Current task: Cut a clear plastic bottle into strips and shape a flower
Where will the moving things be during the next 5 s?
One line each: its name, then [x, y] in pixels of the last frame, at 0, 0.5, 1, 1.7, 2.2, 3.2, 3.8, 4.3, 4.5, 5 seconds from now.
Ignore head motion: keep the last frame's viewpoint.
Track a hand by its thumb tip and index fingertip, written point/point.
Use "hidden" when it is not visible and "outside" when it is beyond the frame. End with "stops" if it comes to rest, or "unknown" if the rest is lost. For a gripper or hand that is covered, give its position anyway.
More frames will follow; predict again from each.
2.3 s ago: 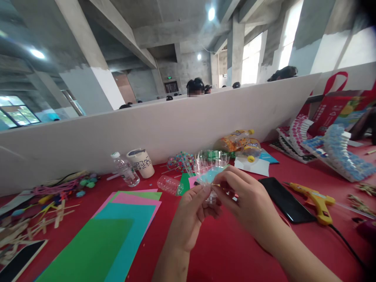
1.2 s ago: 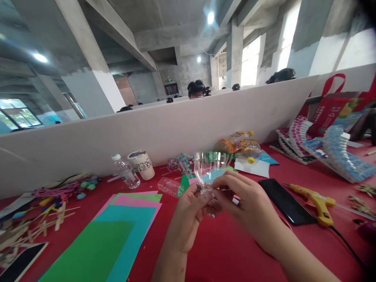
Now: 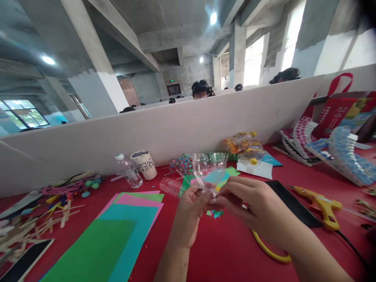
clear plastic bottle top cut into strips: [210, 180] [218, 184] [219, 185] [217, 184] [219, 185] [216, 182] [211, 181] stops
left hand: [213, 189]/[214, 187] [220, 196]/[222, 197] [219, 195]/[221, 197] [219, 195]/[222, 201] [220, 196]/[223, 202] [216, 193]/[220, 198] [214, 190]/[218, 194] [213, 189]/[215, 193] [217, 191]/[216, 193] [213, 191]/[216, 188]
right hand: [224, 197]/[225, 205] [239, 179]/[234, 164] [239, 178]/[230, 164] [233, 180]/[228, 167] [236, 178]/[231, 166] [226, 190]/[224, 182] [221, 191]/[212, 181] [222, 192]/[212, 178] [223, 192]/[215, 174] [226, 194]/[220, 192]

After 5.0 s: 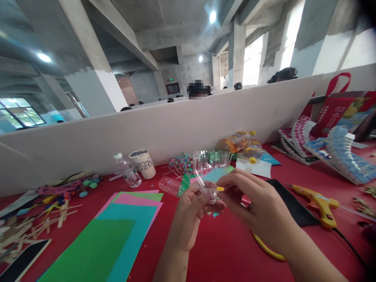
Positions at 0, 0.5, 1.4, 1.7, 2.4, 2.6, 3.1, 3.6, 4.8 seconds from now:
clear plastic bottle top cut into strips: [210, 179] [214, 180] [223, 183] [225, 185] [224, 184] [223, 184] [218, 180] [216, 183] [215, 181]
left hand: [212, 190]/[215, 187] [214, 191]/[218, 193] [222, 194]/[224, 198] [225, 196]/[226, 199] [222, 193]/[225, 198] [218, 191]/[224, 198] [219, 189]/[218, 195] stops
right hand: [226, 193]/[219, 191] [243, 177]/[237, 171] [246, 173]/[239, 166] [254, 172]/[240, 163] [250, 179]/[246, 179] [245, 179]/[245, 184] [246, 177]/[245, 181] [233, 184]/[232, 177] [231, 184]/[235, 191]

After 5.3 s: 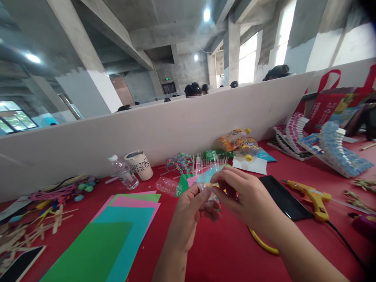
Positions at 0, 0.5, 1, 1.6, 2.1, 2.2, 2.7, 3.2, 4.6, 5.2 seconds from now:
clear plastic bottle top cut into strips: [208, 180] [206, 179] [203, 178] [199, 181] [203, 178] [206, 179] [213, 182] [214, 184] [209, 182] [197, 176]
left hand: [209, 188]/[214, 195] [206, 186]/[211, 195] [210, 188]/[210, 188] [209, 193]/[208, 184] [208, 188]/[212, 189] [209, 189]/[214, 192] [218, 194]/[221, 198] [216, 192]/[220, 199] [210, 189]/[216, 195] [205, 187]/[208, 187]
right hand: [217, 188]/[214, 190] [213, 188]/[213, 192] [216, 190]/[214, 194] [216, 196]/[210, 198] [227, 185]/[221, 183] [234, 176]/[228, 173] [234, 172]/[227, 161] [232, 171]/[226, 164] [226, 178]/[226, 172] [220, 189]/[208, 189]

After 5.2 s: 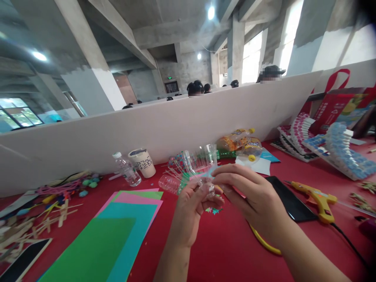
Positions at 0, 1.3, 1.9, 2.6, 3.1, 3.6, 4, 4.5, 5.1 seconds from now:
clear plastic bottle top cut into strips: [201, 174] [205, 177] [205, 177] [206, 176] [218, 180] [219, 181] [218, 182] [220, 180] [223, 179]
left hand: [209, 185]/[213, 185] [207, 183]/[213, 189] [211, 188]/[216, 189] [213, 188]/[216, 190] [223, 193]/[224, 194] [223, 193]/[226, 197] [219, 189]/[227, 197] stops
right hand: [226, 187]/[214, 187] [217, 184]/[213, 178] [221, 185]/[218, 169] [223, 192]/[219, 180] [246, 167]/[234, 159] [242, 169]/[233, 163] [239, 173]/[236, 176] [240, 170]/[237, 172] [246, 162]/[236, 160]

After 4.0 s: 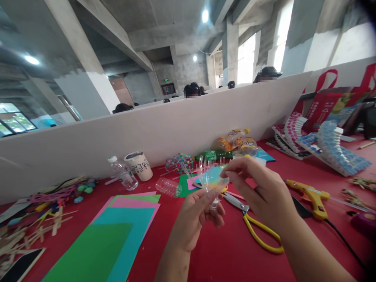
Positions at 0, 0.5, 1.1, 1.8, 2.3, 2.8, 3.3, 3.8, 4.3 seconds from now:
clear plastic bottle top cut into strips: [212, 184] [214, 181] [217, 181] [212, 180] [210, 179] [203, 177] [200, 177] [198, 177] [202, 177]
left hand: [214, 190]/[222, 199] [211, 188]/[223, 200] [214, 189]/[224, 200] [213, 187]/[219, 196] [209, 185]/[216, 194] [203, 182]/[210, 192] [203, 184]/[209, 197] [200, 182]/[208, 196] [204, 185]/[211, 197]
right hand: [232, 174]/[228, 177] [232, 171]/[229, 173] [238, 163]/[229, 162] [236, 165]/[223, 159] [234, 169]/[231, 171] [216, 183]/[215, 171] [214, 185]/[210, 165] [211, 187]/[205, 169] [214, 184]/[214, 158]

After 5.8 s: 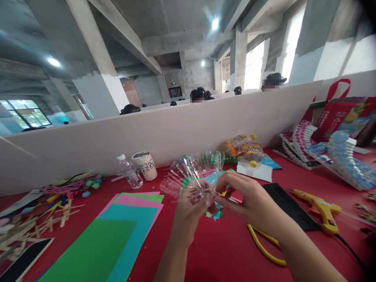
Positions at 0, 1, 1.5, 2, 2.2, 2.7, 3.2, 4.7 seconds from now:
clear plastic bottle top cut into strips: [200, 183] [219, 186] [223, 186] [222, 187] [221, 185] [215, 180] [209, 177] [209, 178]
left hand: [212, 191]/[209, 187] [219, 195]/[223, 199] [221, 195]/[225, 203] [217, 195]/[228, 203] [216, 192]/[226, 201] [214, 190]/[222, 198] [213, 188]/[216, 192] [207, 189]/[212, 195]
right hand: [218, 198]/[221, 199] [238, 180]/[233, 171] [245, 175]/[240, 173] [244, 175]/[245, 174] [239, 179]/[244, 173] [230, 188]/[228, 186] [225, 185]/[222, 189] [219, 189]/[219, 194]

